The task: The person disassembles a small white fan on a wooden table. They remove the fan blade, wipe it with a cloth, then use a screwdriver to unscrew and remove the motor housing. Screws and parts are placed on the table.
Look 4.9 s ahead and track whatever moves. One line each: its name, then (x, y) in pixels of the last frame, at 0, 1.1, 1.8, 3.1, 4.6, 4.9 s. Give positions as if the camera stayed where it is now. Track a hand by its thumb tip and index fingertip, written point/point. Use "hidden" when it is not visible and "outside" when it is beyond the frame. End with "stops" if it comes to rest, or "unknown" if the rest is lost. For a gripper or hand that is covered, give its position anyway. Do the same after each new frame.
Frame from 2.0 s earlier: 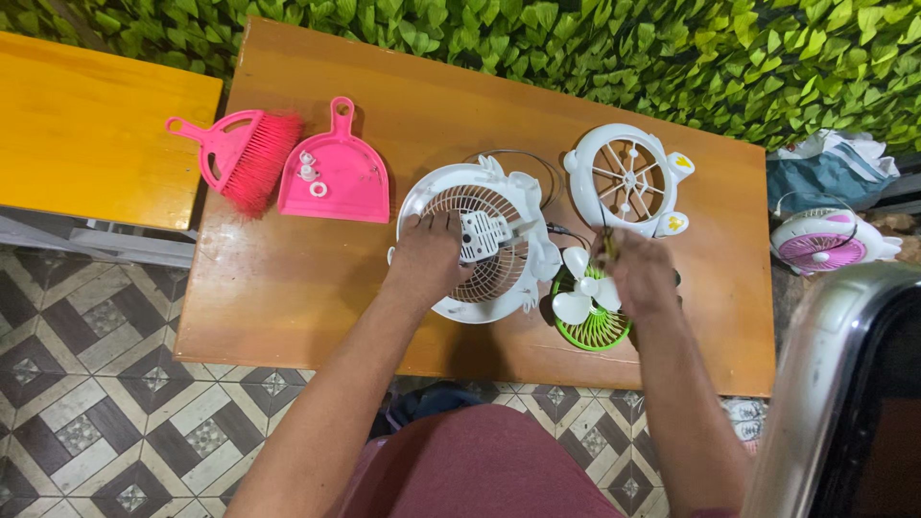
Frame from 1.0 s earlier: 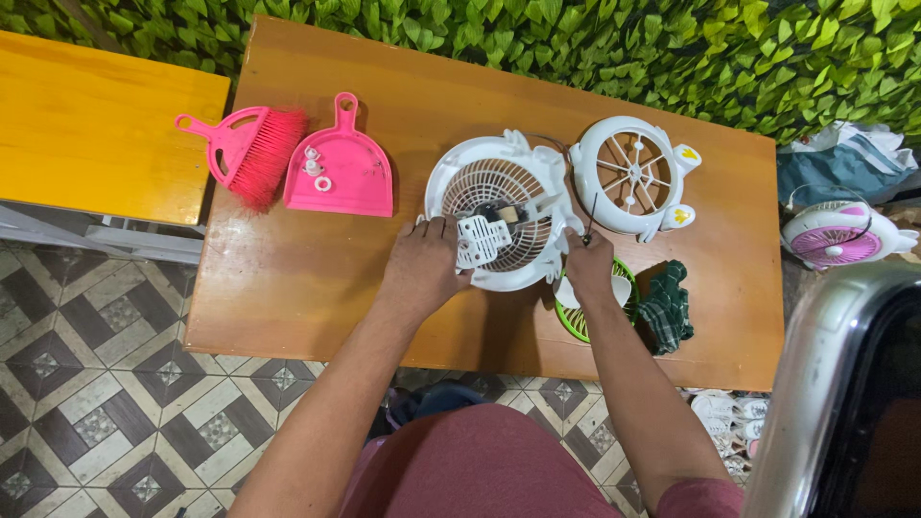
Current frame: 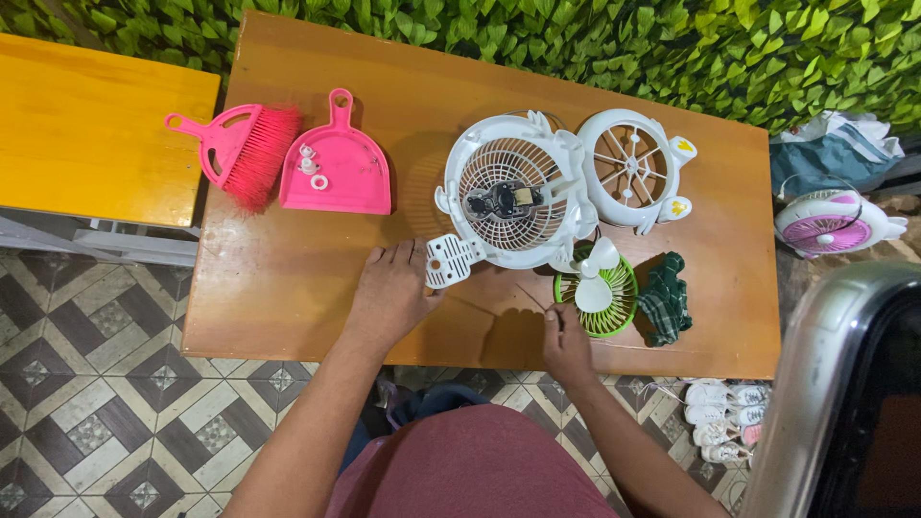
white slotted motor cover: (450, 260) (427, 284) (432, 274) (422, 272) (414, 277) (414, 275)
yellow and black screwdriver: (548, 312) (538, 297) (529, 298) stops
left hand: (438, 289)/(419, 242) (416, 311)/(401, 267) (423, 299)/(409, 253) (403, 247)/(401, 245) (403, 301)/(396, 253) (400, 296)/(400, 255)
right hand: (550, 312)/(551, 311) (498, 287)/(500, 278) (469, 269)/(466, 257) (452, 244)/(458, 256) (420, 304)/(425, 263) (418, 300)/(428, 259)

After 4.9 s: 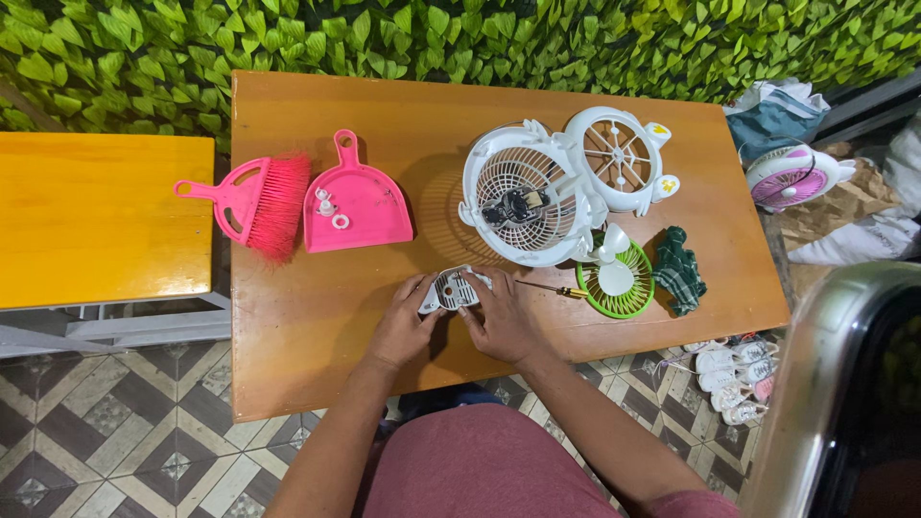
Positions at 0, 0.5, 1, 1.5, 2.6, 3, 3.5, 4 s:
white slotted motor cover: (453, 289) (456, 289) (459, 284) (454, 277) (407, 280) (421, 292) (455, 304) (463, 306)
left hand: (442, 312)/(435, 274) (446, 312)/(436, 274) (446, 309)/(436, 270) (440, 303)/(430, 261) (395, 309)/(379, 270) (408, 320)/(394, 280) (436, 330)/(428, 291) (428, 311)/(427, 292)
right hand: (462, 312)/(465, 272) (469, 309)/(472, 270) (487, 299)/(490, 268) (506, 297)/(506, 280) (496, 284)/(491, 272) (518, 294)/(515, 284) (504, 295)/(490, 289) (502, 296)/(494, 289)

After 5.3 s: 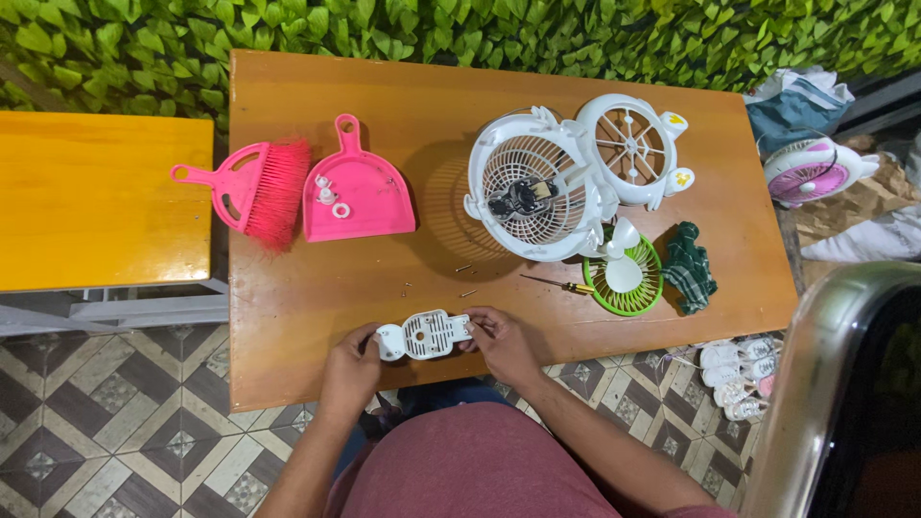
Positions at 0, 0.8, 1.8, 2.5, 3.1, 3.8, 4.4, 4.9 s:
small metal screw: (468, 294) (468, 294) (466, 266) (448, 256) (382, 201) (381, 195) (384, 186) (384, 186)
small metal screw: (463, 269) (463, 269) (463, 269) (446, 257) (383, 201) (380, 194) (383, 184) (383, 184)
small metal screw: (406, 286) (406, 286) (406, 286) (406, 286) (406, 286) (406, 286) (406, 286) (402, 267)
left hand: (377, 335)/(379, 327) (377, 301)/(378, 293) (399, 298)/(418, 284) (385, 288)/(394, 273) (385, 285)/(387, 273) (382, 285)/(385, 271) (375, 282)/(382, 272) (370, 278)/(376, 269)
right hand: (469, 327)/(464, 316) (485, 291)/(483, 283) (472, 270)/(471, 262) (453, 262)/(457, 256) (386, 205)/(392, 200) (387, 200)/(388, 192) (400, 280)/(405, 275) (397, 267)/(402, 262)

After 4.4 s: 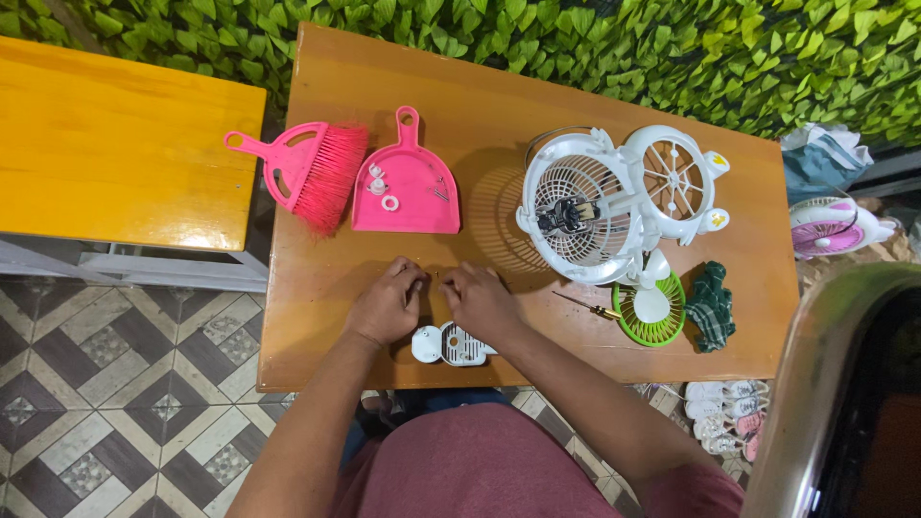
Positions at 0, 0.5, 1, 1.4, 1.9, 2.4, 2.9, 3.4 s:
small metal screw: (437, 276) (439, 273) (444, 266) (440, 206) (444, 207) (444, 207) (444, 207) hidden
small metal screw: hidden hidden hidden hidden hidden (528, 292) (497, 257) (450, 212)
right hand: (444, 290)/(447, 285) (441, 275)/(445, 270) (444, 275)/(444, 267) (440, 216)/(443, 211) (466, 230)/(465, 220) (534, 302)/(537, 290) (497, 261)/(498, 259) (452, 219)/(454, 213)

